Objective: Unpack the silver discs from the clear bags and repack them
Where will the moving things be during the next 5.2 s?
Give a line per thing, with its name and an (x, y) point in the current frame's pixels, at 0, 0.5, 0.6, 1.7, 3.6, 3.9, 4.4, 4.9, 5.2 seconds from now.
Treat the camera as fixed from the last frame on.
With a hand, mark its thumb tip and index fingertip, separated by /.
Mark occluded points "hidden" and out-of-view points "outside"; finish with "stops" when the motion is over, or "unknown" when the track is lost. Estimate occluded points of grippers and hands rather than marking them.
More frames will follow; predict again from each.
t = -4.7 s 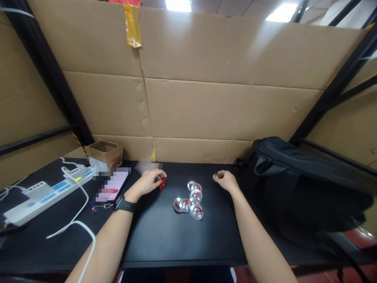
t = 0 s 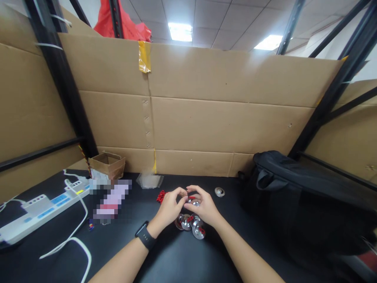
silver disc: (194, 201) (210, 186) (214, 186) (220, 192) hidden hidden hidden hidden hidden
silver disc: hidden (199, 203) (199, 203) (199, 202) hidden (219, 191) stops
silver disc: (199, 212) (199, 212) (199, 212) (199, 212) (199, 212) (199, 212) (200, 208) (202, 206) (203, 195)
small red pin: (188, 197) (170, 185) (167, 186) hidden hidden hidden hidden hidden hidden
small red pin: hidden hidden hidden hidden (201, 211) (201, 211) (200, 209) (200, 206) (200, 193)
left hand: (186, 197)/(188, 197) (167, 185)/(168, 185) (165, 186)/(165, 186) (170, 190)/(172, 191) (161, 192)/(162, 194) (161, 195)/(162, 194) (167, 190)/(167, 192) (174, 195)/(175, 198) (181, 199)/(184, 199)
right hand: (185, 206)/(187, 190) (206, 191)/(207, 183) (211, 190)/(211, 184) (201, 202)/(197, 202) unknown

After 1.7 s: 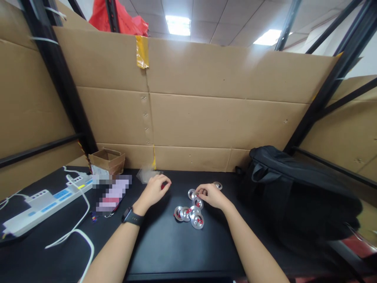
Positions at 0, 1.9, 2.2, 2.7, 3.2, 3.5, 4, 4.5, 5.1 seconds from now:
silver disc: (197, 195) hidden (216, 184) stops
silver disc: (198, 203) (198, 203) (198, 203) (199, 201) (200, 198) (201, 188) (192, 186) (186, 187) (191, 193)
small red pin: hidden (199, 204) (199, 204) (199, 201) (199, 199) (198, 187) (189, 185) (187, 186) (189, 192)
left hand: (170, 184)/(171, 185) (161, 187)/(162, 188) (161, 189)/(161, 188) (166, 184)/(166, 186) (173, 189)/(174, 191) (180, 192)/(183, 192) (191, 193)/(190, 190) (188, 189)/(189, 185) (186, 193)/(185, 196)

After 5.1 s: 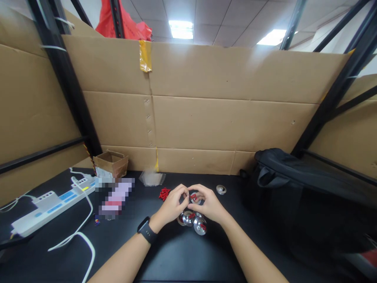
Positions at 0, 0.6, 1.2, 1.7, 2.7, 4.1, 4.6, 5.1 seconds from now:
silver disc: (194, 197) (210, 183) (220, 189) (219, 189) (219, 189) hidden hidden hidden
silver disc: (196, 198) (196, 198) (196, 198) (196, 198) (191, 198) (220, 188) stops
small red pin: (192, 197) (171, 184) (168, 189) hidden hidden hidden hidden hidden
small red pin: (196, 199) (196, 199) (196, 199) (196, 199) (188, 196) (164, 188) hidden hidden
left hand: (188, 197)/(188, 200) (169, 185)/(169, 188) (165, 190)/(166, 191) (176, 192)/(177, 195) (185, 198)/(186, 199) (162, 188)/(163, 190) (163, 187)/(168, 184) (167, 188)/(170, 187)
right hand: (190, 206)/(188, 190) (210, 190)/(208, 180) (220, 193)/(219, 186) (214, 191)/(211, 185) (191, 203)/(184, 194) (220, 189)/(221, 185) (219, 192)/(219, 187) (203, 211)/(200, 201)

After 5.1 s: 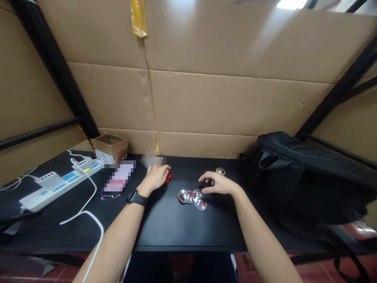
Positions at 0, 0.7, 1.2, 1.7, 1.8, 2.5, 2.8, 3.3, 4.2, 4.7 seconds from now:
silver disc: (201, 204) (198, 185) (191, 176) (192, 175) (197, 171) (220, 171) stops
silver disc: (197, 196) (197, 196) (197, 196) (197, 196) (197, 196) (197, 196) (197, 196) (200, 198) (190, 173) (194, 172)
small red pin: (204, 204) (203, 183) (194, 176) (189, 174) (185, 172) (170, 172) hidden hidden hidden hidden
small red pin: hidden (199, 197) (199, 197) (199, 197) (199, 197) (199, 197) (199, 197) (196, 189) (190, 172) (191, 172)
left hand: (168, 170)/(171, 169) (178, 172)/(180, 173) (193, 177)/(193, 177) (185, 174)/(186, 174) (180, 172)/(181, 172) (170, 170)/(170, 171) (193, 195)/(194, 188) (202, 199)/(202, 199) (189, 169)/(193, 172) (189, 169)/(191, 173)
right hand: (204, 190)/(201, 182) (201, 186)/(202, 187) (194, 177)/(194, 177) (192, 182)/(191, 169) (197, 178)/(196, 166) (218, 174)/(217, 168) (218, 175)/(218, 170) (213, 173)/(212, 167) (189, 183)/(189, 169) (192, 182)/(192, 169)

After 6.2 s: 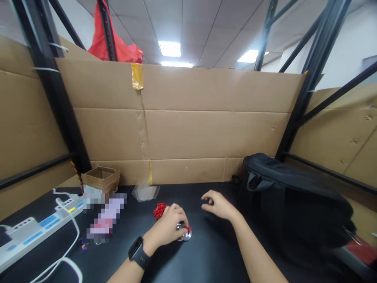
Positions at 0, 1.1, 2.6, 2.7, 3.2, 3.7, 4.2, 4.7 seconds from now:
silver disc: (182, 229) (184, 205) (215, 196) (215, 195) (214, 195) (214, 195) (214, 195) hidden
silver disc: (186, 234) hidden (180, 231) (180, 229) (180, 230) (182, 202) (183, 201) (212, 190)
small red pin: hidden hidden (179, 232) (179, 228) (181, 217) (184, 206) (188, 204) (162, 198)
left hand: (187, 231)/(189, 229) (186, 207)/(187, 207) (182, 232)/(181, 229) (182, 234)/(181, 230) (184, 227)/(184, 231) (182, 199)/(184, 202) (182, 199)/(184, 200) (163, 199)/(165, 198)
right hand: (204, 207)/(202, 201) (187, 207)/(189, 207) (217, 202)/(213, 193) (217, 201)/(213, 193) (207, 197)/(204, 191) (180, 217)/(183, 194) (182, 213)/(184, 195) (211, 194)/(209, 187)

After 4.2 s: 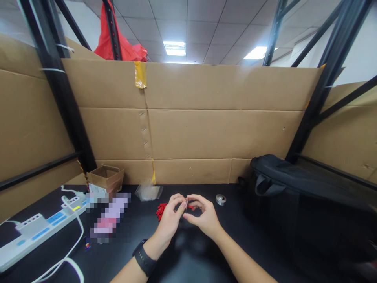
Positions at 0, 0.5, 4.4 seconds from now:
silver disc: (187, 205) (216, 192) (218, 202)
small red pin: (191, 208) (165, 200) hidden
left hand: (185, 201)/(187, 203) (166, 201)/(168, 199) unknown
right hand: (185, 217)/(187, 198) (215, 197)/(213, 190) (215, 208)/(211, 197)

